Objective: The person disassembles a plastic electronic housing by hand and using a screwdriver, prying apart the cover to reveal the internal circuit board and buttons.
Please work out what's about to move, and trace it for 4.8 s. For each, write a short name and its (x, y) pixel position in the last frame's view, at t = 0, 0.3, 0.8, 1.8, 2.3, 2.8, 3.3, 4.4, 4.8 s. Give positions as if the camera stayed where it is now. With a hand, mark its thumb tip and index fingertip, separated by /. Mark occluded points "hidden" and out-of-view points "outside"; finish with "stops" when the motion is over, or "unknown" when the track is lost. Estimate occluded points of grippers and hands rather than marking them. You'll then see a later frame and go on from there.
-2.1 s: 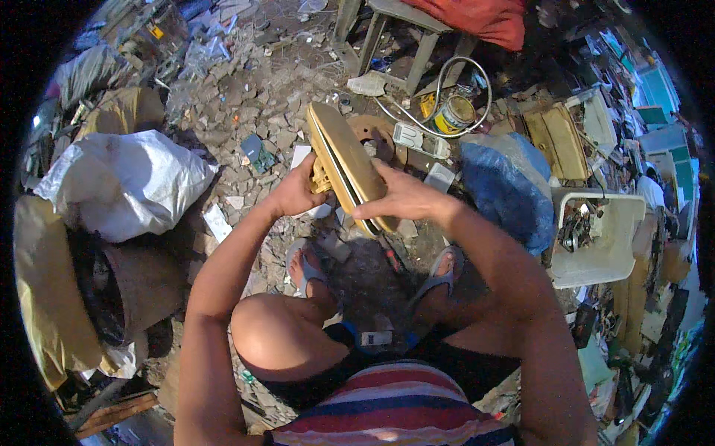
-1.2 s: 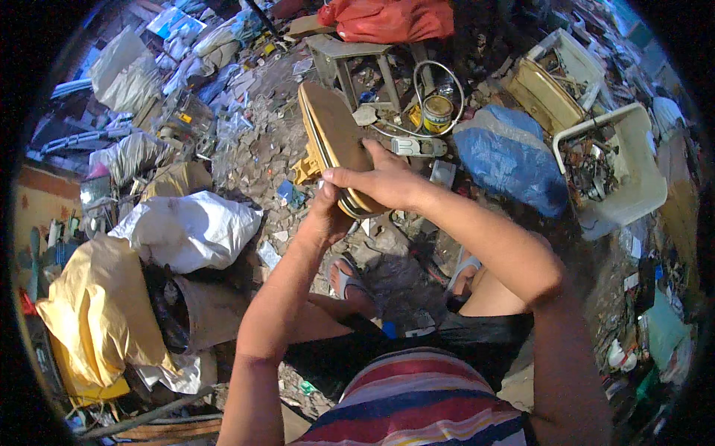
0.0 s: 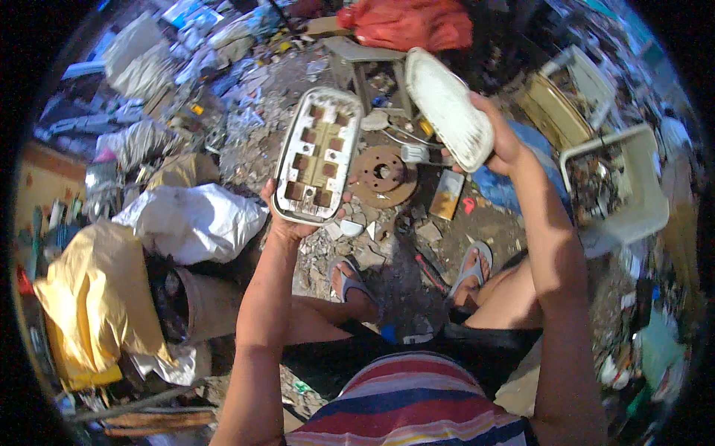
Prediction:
yellowed plastic housing with copper-square circuit panel: (317, 156) (317, 147) (316, 149) (312, 141) (298, 137) (343, 148) (314, 147) (364, 166) (364, 164)
tan plastic cover with white inside: (449, 109) (440, 101) (441, 114) (447, 133) (436, 162) (447, 184) stops
white plastic frame with square cutouts: (318, 155) (330, 144) (332, 144) (326, 131) (332, 123) (380, 144) (436, 109) (429, 244) (429, 244)
left hand: (267, 178)/(329, 154) (249, 172)/(320, 142) (250, 171)/(323, 141) (261, 163)/(324, 134) (255, 161)/(318, 132) (346, 187)/(354, 156) (266, 175)/(334, 145) (281, 186)/(340, 148) (280, 186)/(341, 146)
right hand: (474, 94)/(439, 119) (477, 95)/(440, 108) (463, 107)/(445, 126) (447, 128)/(449, 142) (422, 158)/(444, 142) (359, 155)/(369, 137) (454, 108)/(446, 112) (397, 134)/(405, 97) (412, 128)/(406, 94)

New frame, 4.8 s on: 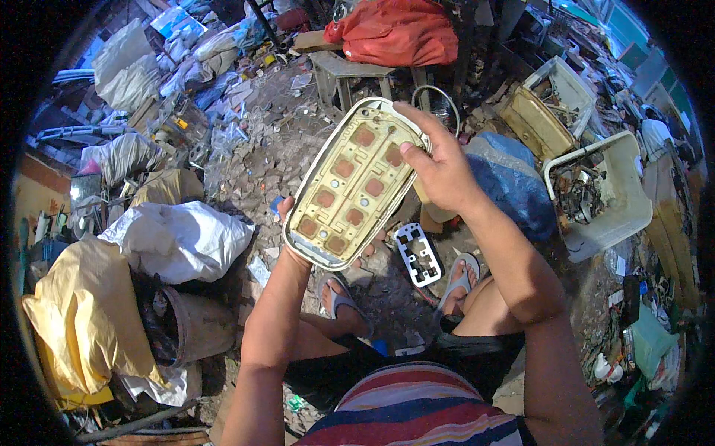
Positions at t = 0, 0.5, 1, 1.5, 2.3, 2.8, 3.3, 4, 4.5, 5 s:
yellowed plastic housing with copper-square circuit panel: (356, 184) (360, 180) (380, 184) (367, 169) (359, 163) (370, 179) (357, 186) (354, 187) (354, 184) (338, 192)
black and orange screwdriver: hidden hidden hidden hidden (595, 31) (569, 203) (481, 200) (414, 224) (420, 220) (417, 202)
left hand: (272, 207)/(332, 165) (274, 207)/(334, 164) (359, 192)/(351, 163) (351, 156)/(359, 152) (337, 151)/(346, 144) (348, 182)/(354, 158) (333, 178)/(343, 156) (340, 178)/(331, 163) (342, 180)/(326, 159) (336, 183)/(310, 147)
right hand: (404, 147)/(398, 113) (428, 120)/(413, 105) (410, 131)/(407, 132) outside (607, 45)/(598, 43) (569, 245)/(557, 204) (492, 242)/(482, 225) (446, 263)/(439, 226) (451, 257)/(447, 222) (468, 217)/(453, 230)

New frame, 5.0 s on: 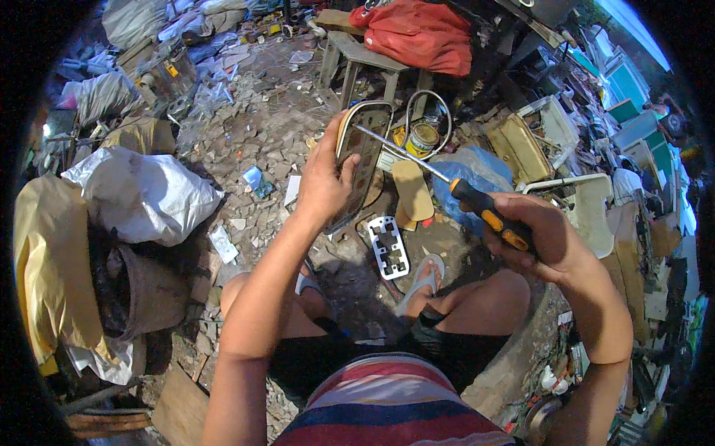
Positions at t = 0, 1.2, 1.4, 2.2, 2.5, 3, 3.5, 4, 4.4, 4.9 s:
yellowed plastic housing with copper-square circuit panel: (357, 165) (404, 260) (403, 261) (398, 296) (398, 299) (393, 294) (375, 224) (363, 223) (359, 221) (343, 222)
black and orange screwdriver: (458, 187) (419, 183) (410, 185) (429, 237) (426, 239) (416, 231) (392, 181) (394, 175) (389, 174) (396, 174)
left hand: (355, 156)/(343, 113) (397, 236)/(389, 211) (397, 239)/(389, 213) (395, 280)/(390, 255) (393, 283)/(386, 257) (386, 278)/(378, 255) (374, 206)/(361, 199) (358, 208)/(352, 206) (355, 203)/(348, 203) (338, 204)/(325, 205)
right hand: (505, 208)/(483, 219) (441, 181)/(437, 139) (456, 189)/(427, 150) (459, 241)/(452, 221) (456, 241)/(455, 225) (463, 242)/(444, 217) (419, 191)/(407, 174) (411, 180)/(406, 170) (406, 180)/(400, 170) (412, 179)/(408, 171)

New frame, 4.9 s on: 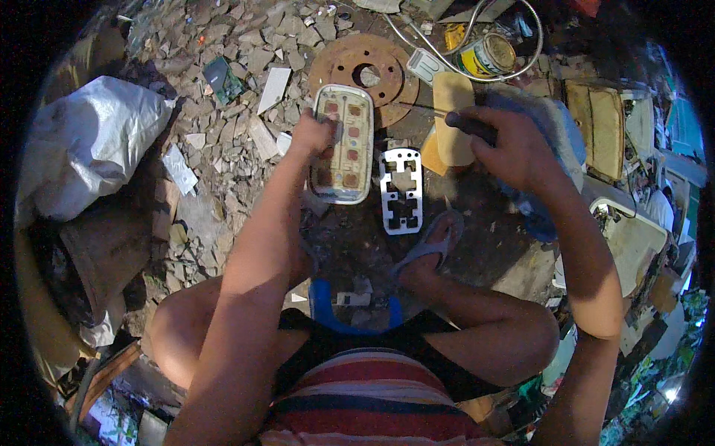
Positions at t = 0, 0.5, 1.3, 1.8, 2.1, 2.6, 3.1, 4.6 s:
black and orange screwdriver: (450, 117) (432, 96) (427, 84) (416, 78) (405, 75) (406, 78) (415, 79) (396, 75)
left hand: (338, 118)/(318, 114) (353, 122)/(329, 105) (350, 123)/(326, 103) stops
right hand: (477, 141)/(470, 117) (451, 101)/(449, 88) (448, 79)/(444, 71) (434, 74)/(428, 71) (424, 72)/(416, 65) (418, 70)/(426, 68) (436, 82)/(434, 75) (425, 78)/(420, 76)

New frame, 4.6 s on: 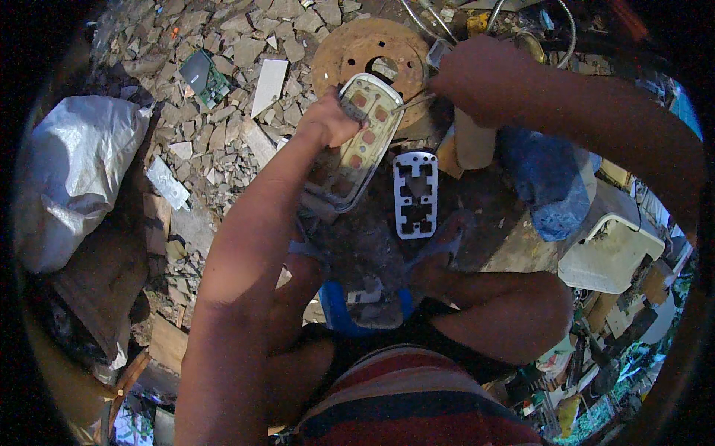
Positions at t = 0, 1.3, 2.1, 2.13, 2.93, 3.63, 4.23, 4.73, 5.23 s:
yellowed plastic housing with copper-square circuit panel: (353, 144) (534, 305) (524, 332) (525, 330) (524, 324) (525, 328) (522, 325) (524, 317) (526, 311)
left hand: (368, 124)/(332, 92) (586, 305)/(588, 210) (518, 381)/(509, 311) (517, 380)/(507, 310) (515, 366)/(507, 291) (513, 365)/(504, 292) (509, 355)/(500, 279) stops
right hand: (470, 99)/(462, 93) (571, 333)/(588, 260) (569, 334)/(591, 279) (568, 331)/(589, 276) (568, 329)/(585, 278) (567, 337)/(588, 286) (566, 339)/(587, 286) (564, 330)/(584, 278) (560, 325)/(593, 263)

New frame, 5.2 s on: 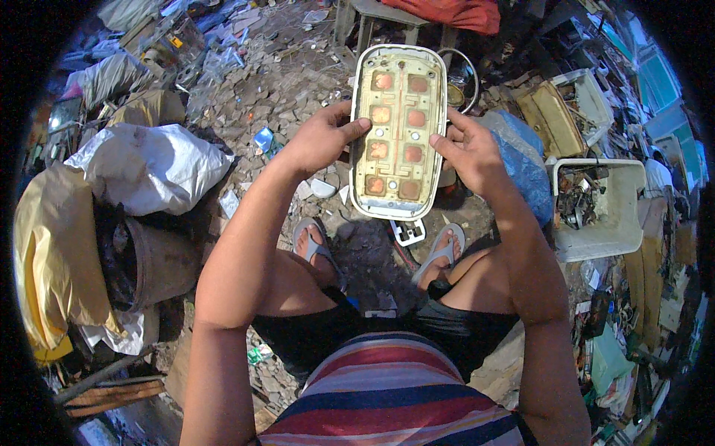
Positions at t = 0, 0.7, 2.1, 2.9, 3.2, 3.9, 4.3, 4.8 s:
yellowed plastic housing with copper-square circuit panel: (399, 133) (396, 126) (400, 130) (398, 136) (398, 139) (354, 140) (352, 127) (363, 130)
left hand: (371, 120)/(370, 117) (367, 120)/(371, 116) (374, 125)/(372, 117) (378, 125)/(373, 122) (371, 121)/(370, 124) (350, 133)/(333, 134) (346, 122)/(337, 133) (345, 139)/(335, 139)
right hand: (432, 137)/(433, 110) (434, 141)/(433, 107) (432, 142)/(436, 110) (433, 141)/(436, 112) (431, 144)/(435, 117) (442, 192)/(439, 150) (431, 178)/(429, 160) (423, 219)/(426, 205)

